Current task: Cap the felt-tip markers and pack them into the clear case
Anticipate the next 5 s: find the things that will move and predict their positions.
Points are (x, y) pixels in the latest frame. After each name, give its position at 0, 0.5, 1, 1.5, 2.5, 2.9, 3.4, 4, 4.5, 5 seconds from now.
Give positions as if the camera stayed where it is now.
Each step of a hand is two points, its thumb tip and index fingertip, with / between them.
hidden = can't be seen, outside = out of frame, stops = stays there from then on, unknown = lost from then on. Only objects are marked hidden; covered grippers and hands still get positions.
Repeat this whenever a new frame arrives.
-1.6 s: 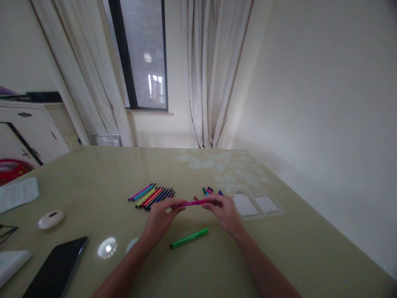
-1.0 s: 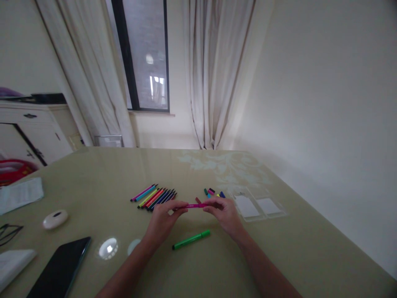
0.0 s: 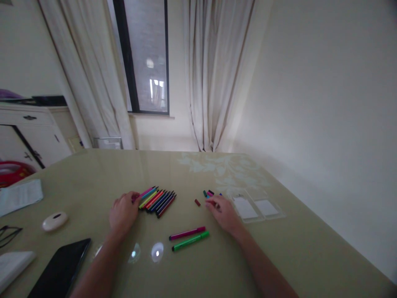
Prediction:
pink marker: (144, 194) (155, 186) (187, 196) (187, 197) (191, 203) (191, 205) (193, 206) (187, 226) stops
light blue marker: (148, 194) (148, 194) (148, 194) (148, 194) (148, 194) (148, 194) (148, 194) (147, 195) (181, 190) (186, 196)
pink marker cap: hidden hidden (214, 195) (208, 195) (208, 200) (208, 202) (208, 203) (201, 222) stops
left hand: (139, 196)/(138, 196) (151, 189)/(153, 186) (180, 199)/(179, 197) (180, 199)/(179, 197) (184, 204)/(185, 202) (183, 205)/(184, 204) (188, 209)/(187, 207) (140, 199)/(140, 200) (174, 197)/(173, 193) (178, 200)/(178, 196)
right hand: (208, 204)/(203, 202) (214, 197)/(211, 199) (214, 196)/(210, 194) (211, 198)/(206, 195) (207, 203)/(206, 200) (205, 205)/(204, 203) (205, 205)/(205, 203) (210, 201)/(205, 202) (208, 201)/(205, 200) (213, 200)/(209, 198)

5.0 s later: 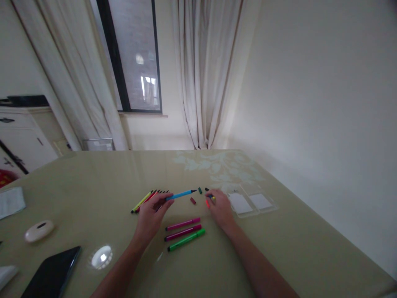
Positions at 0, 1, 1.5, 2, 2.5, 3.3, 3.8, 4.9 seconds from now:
light blue marker: (181, 195) (186, 201) (187, 204) (186, 209) (179, 221) stops
yellow marker: (141, 202) (141, 202) (141, 202) (145, 198) (146, 197) (146, 198) (145, 193) (183, 200)
light blue marker cap: (208, 195) (204, 199) (202, 203) (201, 205) (198, 210) (193, 218) stops
yellow marker cap: hidden hidden hidden (213, 194) (213, 194) (213, 197) (203, 197) (203, 196)
left hand: (173, 200)/(172, 196) (178, 205)/(179, 200) (178, 208)/(179, 203) (157, 193)/(158, 194) (142, 199)/(142, 204) (140, 200)/(142, 205) (141, 197)/(142, 200) (178, 202)/(178, 199)
right hand: (208, 197)/(205, 195) (202, 201)/(201, 197) (200, 205)/(199, 201) (198, 207)/(197, 204) (192, 219)/(190, 218) (214, 198)/(213, 198) (203, 197)/(203, 199) (203, 198)/(203, 195)

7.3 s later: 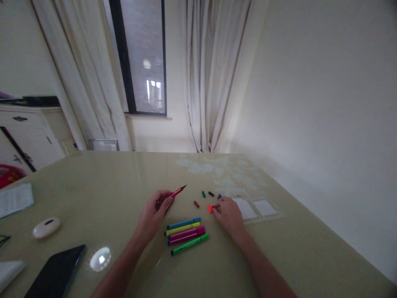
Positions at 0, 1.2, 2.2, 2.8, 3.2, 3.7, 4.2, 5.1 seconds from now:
red marker: (176, 193) (188, 205) (184, 219) (180, 225) stops
orange marker: (153, 204) (153, 204) hidden (160, 195) (183, 203) (187, 206) (190, 209) (181, 217)
red marker cap: (215, 207) (208, 203) (200, 213) (193, 221) (193, 221) (193, 221) (193, 221) hidden
orange marker cap: (210, 209) hidden hidden (210, 207) (209, 201) (207, 205) (207, 209) (191, 220)
left hand: (172, 197)/(172, 196) (183, 207)/(184, 205) (171, 202)/(172, 207) (158, 197)/(159, 197) (179, 204)/(179, 202) (182, 207)/(183, 206) (185, 211)/(187, 211) (149, 205)/(149, 210)
right hand: (214, 207)/(215, 210) (205, 205)/(206, 202) (197, 216)/(197, 214) (210, 207)/(210, 206) (206, 202)/(208, 200) (202, 207)/(204, 204) (201, 210)/(203, 209) (204, 206)/(200, 201)

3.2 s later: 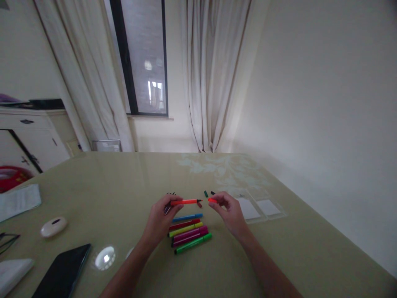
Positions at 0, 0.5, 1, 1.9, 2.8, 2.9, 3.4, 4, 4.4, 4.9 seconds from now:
orange marker: (186, 202) (191, 205) (194, 208) (185, 216) stops
dark green marker: (161, 204) (161, 204) (161, 204) (159, 201) (190, 202) (190, 202) (189, 201) (193, 204) (194, 207) (193, 219)
orange marker cap: (212, 200) (210, 205) (210, 208) (195, 219) stops
dark green marker cap: (206, 194) (206, 194) (206, 194) (206, 194) (211, 197) (210, 196) (210, 198) (206, 203) (206, 207) (202, 212)
left hand: (182, 204)/(182, 202) (185, 206)/(186, 205) (189, 211)/(190, 210) (153, 205)/(152, 209) (182, 201)/(185, 201) (182, 202)/(185, 201) (184, 204)/(184, 201) (186, 205)/(186, 203) (186, 209)/(188, 204) (187, 213)/(187, 221)
right hand: (209, 201)/(211, 200) (205, 206)/(206, 204) (204, 210)/(206, 209) (206, 205)/(202, 200) (210, 199)/(207, 195) (210, 199)/(209, 194) (210, 200)/(208, 196) (207, 204)/(205, 201) (205, 207)/(203, 204) (200, 218)/(198, 215)

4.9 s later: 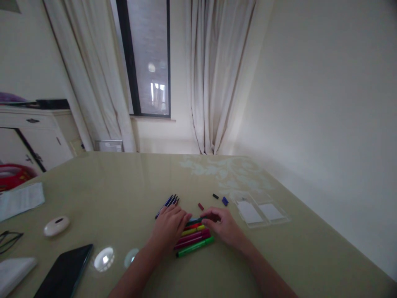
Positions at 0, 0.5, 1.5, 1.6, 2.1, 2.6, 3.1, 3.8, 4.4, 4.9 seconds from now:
dark green marker: (194, 222) (187, 225) stops
dark blue marker: (165, 206) (166, 204) (190, 202) (191, 203) (193, 202) (193, 203) (195, 208) (180, 196) (177, 194) (192, 204)
purple marker cap: (225, 202) (224, 201) (213, 207) (214, 207) (213, 202) (211, 204) (209, 208) (216, 208) (215, 209) hidden
dark blue marker cap: (226, 200) hidden hidden hidden hidden hidden hidden hidden (220, 203) (213, 204)
left hand: (189, 215)/(188, 223) (160, 205)/(160, 206) (184, 205)/(183, 201) (184, 205)/(183, 202) (185, 205)/(185, 200) (186, 206)/(187, 201) (192, 211)/(191, 205) (178, 199)/(176, 196) (174, 197)/(172, 194) (188, 207)/(187, 205)
right hand: (201, 221)/(199, 218) (223, 203)/(218, 197) (215, 204)/(215, 202) (216, 204)/(215, 202) (213, 205)/(213, 198) (211, 208)/(212, 203) (209, 210)/(210, 206) (216, 209)/(213, 209) (217, 203)/(214, 199) (210, 206)/(211, 202)

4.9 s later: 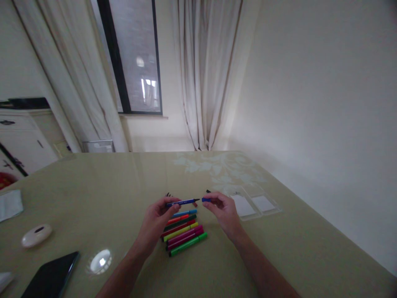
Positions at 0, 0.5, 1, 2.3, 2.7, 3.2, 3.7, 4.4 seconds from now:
dark blue marker: (184, 202) (187, 206) (186, 210) (179, 228) stops
purple marker: hidden hidden hidden (178, 192) (183, 198) (186, 202) (190, 204) (190, 206)
dark blue marker cap: (207, 200) (204, 204) (200, 209) hidden hidden hidden hidden hidden
right hand: (203, 202)/(204, 198) (200, 207)/(201, 203) (196, 211)/(195, 208) (201, 202)/(202, 199) (205, 200)/(206, 195) (204, 201)/(205, 197) (202, 203)/(202, 200) (199, 208)/(198, 205)

